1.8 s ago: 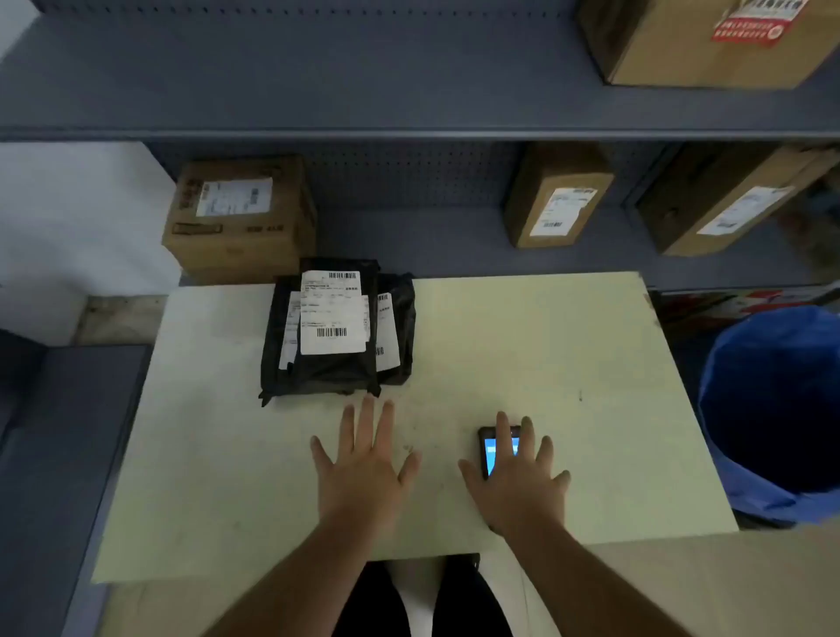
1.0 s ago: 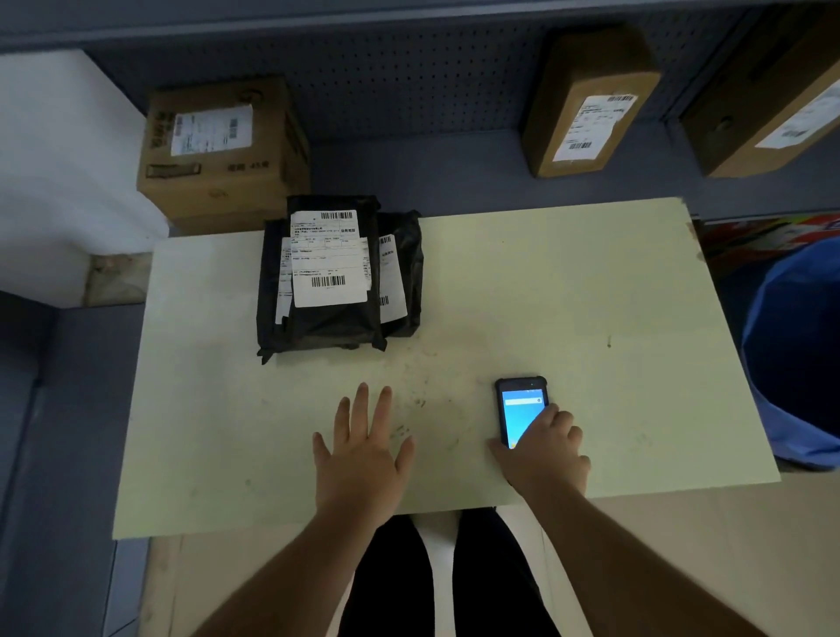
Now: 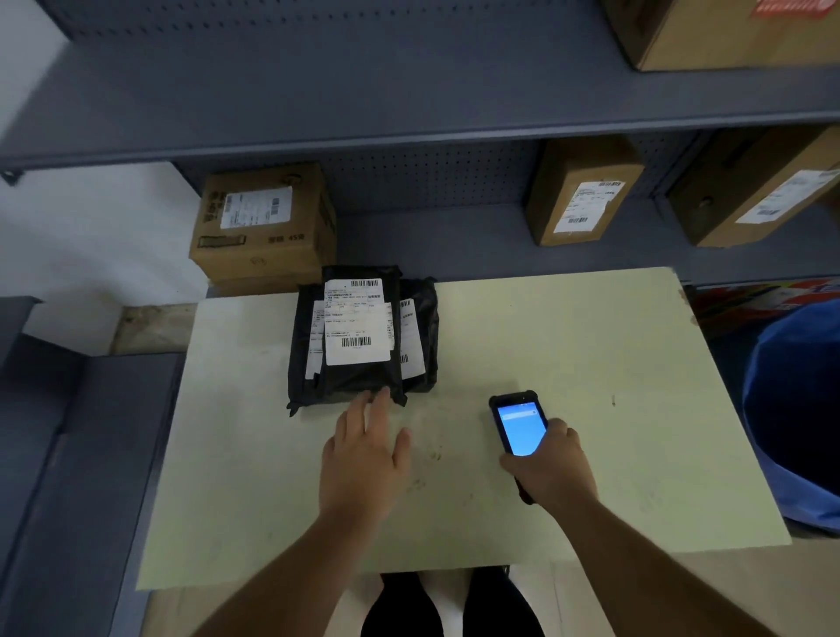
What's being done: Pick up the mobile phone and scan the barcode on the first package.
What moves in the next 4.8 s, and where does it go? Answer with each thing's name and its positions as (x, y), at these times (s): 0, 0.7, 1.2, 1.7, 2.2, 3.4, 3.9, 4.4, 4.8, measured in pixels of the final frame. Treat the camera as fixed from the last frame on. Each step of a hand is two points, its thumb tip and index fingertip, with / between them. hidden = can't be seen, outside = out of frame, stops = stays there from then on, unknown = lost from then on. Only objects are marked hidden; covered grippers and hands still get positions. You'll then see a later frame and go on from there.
black mobile phone: (525, 440) (469, 368) (475, 358) (487, 362) (502, 362) (490, 326) (479, 330) (490, 329) (540, 338)
black package with white label: (358, 332) (358, 332) (358, 332) (365, 330) (385, 328) (359, 240) (352, 240) (357, 253) (411, 304)
left hand: (405, 428)/(383, 387) (377, 336)/(318, 335) (394, 331)/(331, 336) (394, 335)/(329, 322) (387, 320)/(369, 327) (352, 249)/(344, 236) (346, 247)/(332, 233) (350, 257)/(333, 247) (407, 295)/(389, 291)
right hand: (505, 462)/(540, 435) (460, 399)/(485, 354) (468, 394)/(487, 352) (478, 394)/(499, 353) (491, 397)/(510, 353) (467, 368)/(504, 322) (459, 369)/(500, 323) (471, 371)/(506, 322) (521, 382)/(546, 335)

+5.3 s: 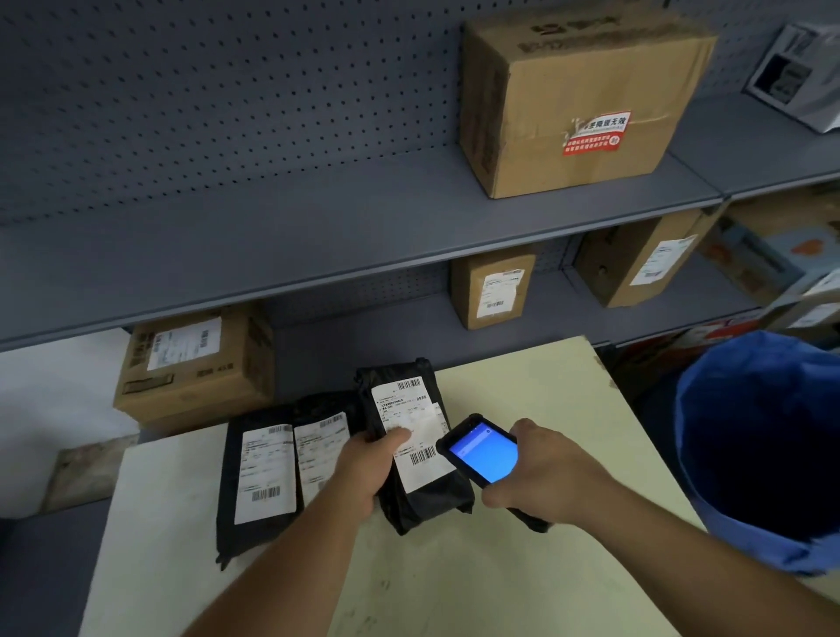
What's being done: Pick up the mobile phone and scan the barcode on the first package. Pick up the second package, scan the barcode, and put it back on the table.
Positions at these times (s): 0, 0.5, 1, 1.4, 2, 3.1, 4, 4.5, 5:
black mobile phone: (492, 464) (538, 451) (546, 442) (545, 449) (435, 459) (348, 482) (370, 477) (357, 490) (318, 516)
black package with white label: (413, 443) (462, 431) (482, 418) (489, 417) (503, 416) stops
black package with white label: (261, 481) (261, 481) (261, 481) (261, 481) (261, 481) (261, 481) (271, 475) (224, 492) (203, 454)
left hand: (409, 435)/(405, 436) (464, 422)/(464, 432) (486, 405)/(479, 417) (485, 414)/(473, 416) (368, 426)/(354, 424) (285, 459)/(240, 480) (267, 463)/(233, 480) (224, 477)/(210, 492) (202, 450)/(181, 450)
right hand: (487, 504)/(508, 459) (534, 485)/(551, 447) (540, 469)/(558, 440) (538, 476)/(555, 443) (431, 489)/(450, 454) (341, 508)/(364, 470) (358, 507)/(383, 461) (347, 524)/(373, 471) (305, 554)/(340, 499)

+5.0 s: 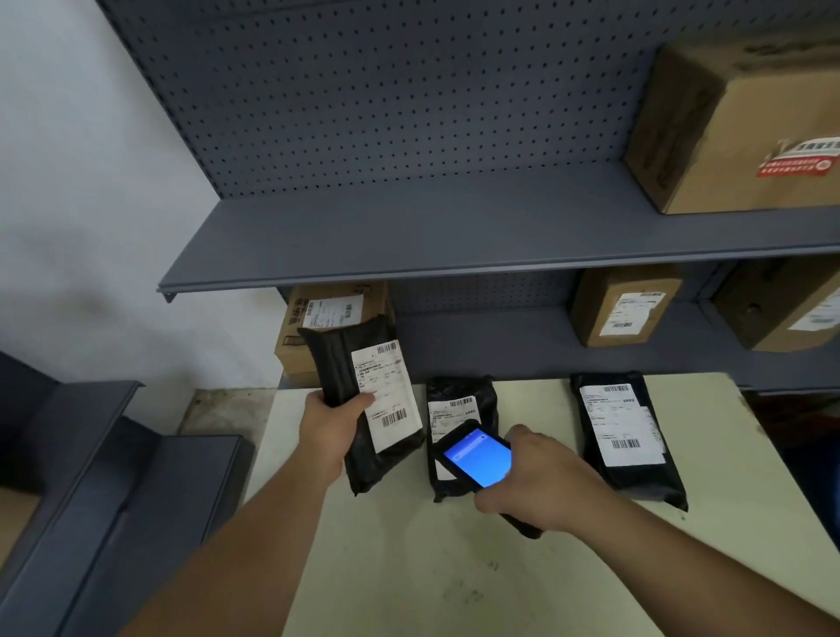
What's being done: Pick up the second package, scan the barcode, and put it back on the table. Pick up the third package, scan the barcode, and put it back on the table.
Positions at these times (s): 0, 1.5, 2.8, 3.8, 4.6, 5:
black mobile phone: (486, 470) (540, 471) (651, 470) (655, 470) (574, 462) (548, 466)
black package with white label: (371, 401) (427, 400) (544, 435) (567, 437) (577, 431) (577, 431)
left hand: (375, 396)/(352, 394) (429, 397)/(399, 387) (556, 410)/(529, 422) (567, 414)/(556, 424) (472, 411)/(451, 396) (456, 423)/(418, 427)
right hand: (476, 499)/(503, 462) (528, 499)/(552, 464) (647, 493)/(668, 474) (647, 492)/(669, 473) (565, 483)/(587, 461) (538, 488)/(560, 467)

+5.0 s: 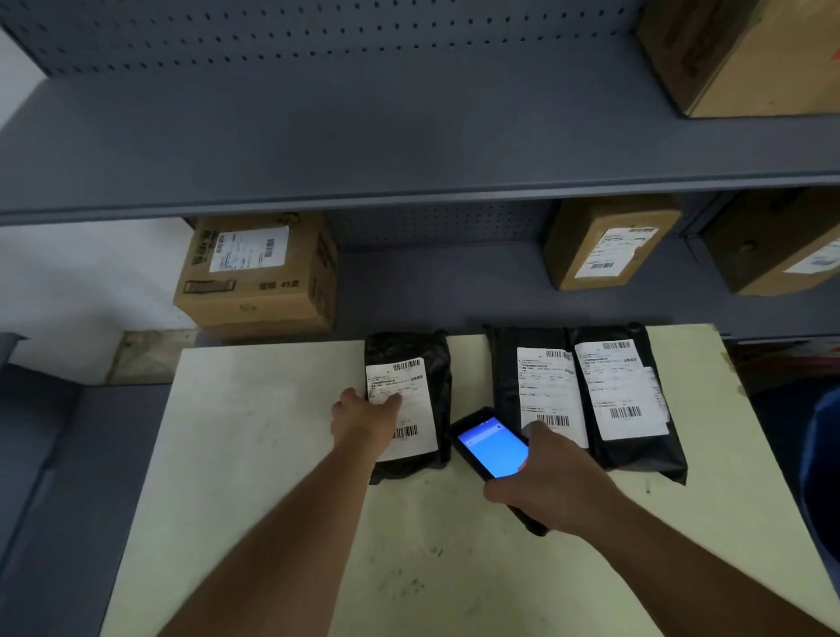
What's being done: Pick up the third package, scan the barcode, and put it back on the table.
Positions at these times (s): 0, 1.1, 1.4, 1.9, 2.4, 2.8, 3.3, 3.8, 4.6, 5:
black mobile phone: (501, 461) (526, 454) (530, 451) (513, 464) (475, 520) (439, 573) (418, 583) (407, 569) (486, 545) (593, 537)
black package with white label: (406, 405) (423, 399) (422, 403) (400, 412) (358, 400) (339, 402) (329, 404) (320, 399) (379, 397) (468, 395)
left hand: (398, 392)/(354, 394) (440, 396)/(388, 382) (418, 392)/(394, 391) (400, 402)/(381, 390) (353, 398)/(337, 382) (333, 403)/(311, 378) (324, 404)/(301, 378) (315, 403)/(293, 379) (374, 394)/(357, 376) (469, 390)/(454, 376)
right hand: (487, 491)/(517, 460) (513, 485)/(539, 452) (516, 481)/(545, 453) (501, 501)/(533, 468) (460, 565)/(499, 514) (424, 635)/(467, 564) outside/(446, 575) (387, 629)/(433, 562) (470, 597)/(508, 536) (577, 580)/(613, 534)

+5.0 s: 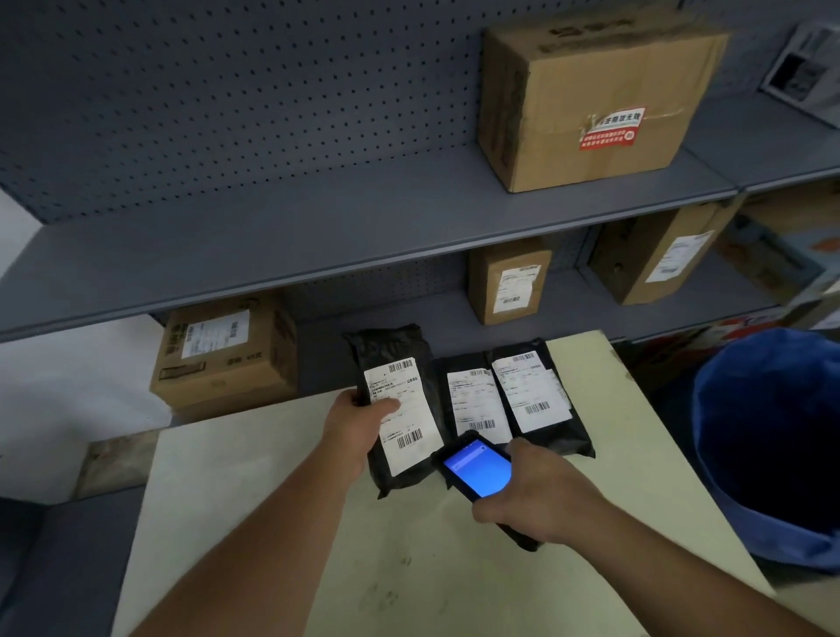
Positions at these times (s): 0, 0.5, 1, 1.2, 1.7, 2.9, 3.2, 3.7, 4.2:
black mobile phone: (486, 481) (559, 463) (588, 458) (585, 460) (546, 473) (466, 562) (462, 583) (469, 595) (462, 590)
black package with white label: (399, 408) (477, 399) (510, 395) (510, 394) (502, 400) stops
left hand: (398, 404)/(387, 396) (478, 389)/(473, 389) (509, 383)/(503, 385) (504, 383)/(501, 385) (470, 396)/(463, 403) (394, 511)/(386, 503) (382, 540)/(374, 520) (369, 568)/(363, 548) (361, 591)/(356, 568)
right hand: (476, 511)/(502, 477) (554, 492)/(571, 462) (583, 480)/(599, 456) (581, 482)/(598, 458) (540, 501)/(557, 470) (448, 583)/(482, 558) (445, 598)/(481, 577) (448, 608)/(487, 584) (441, 606)/(482, 572)

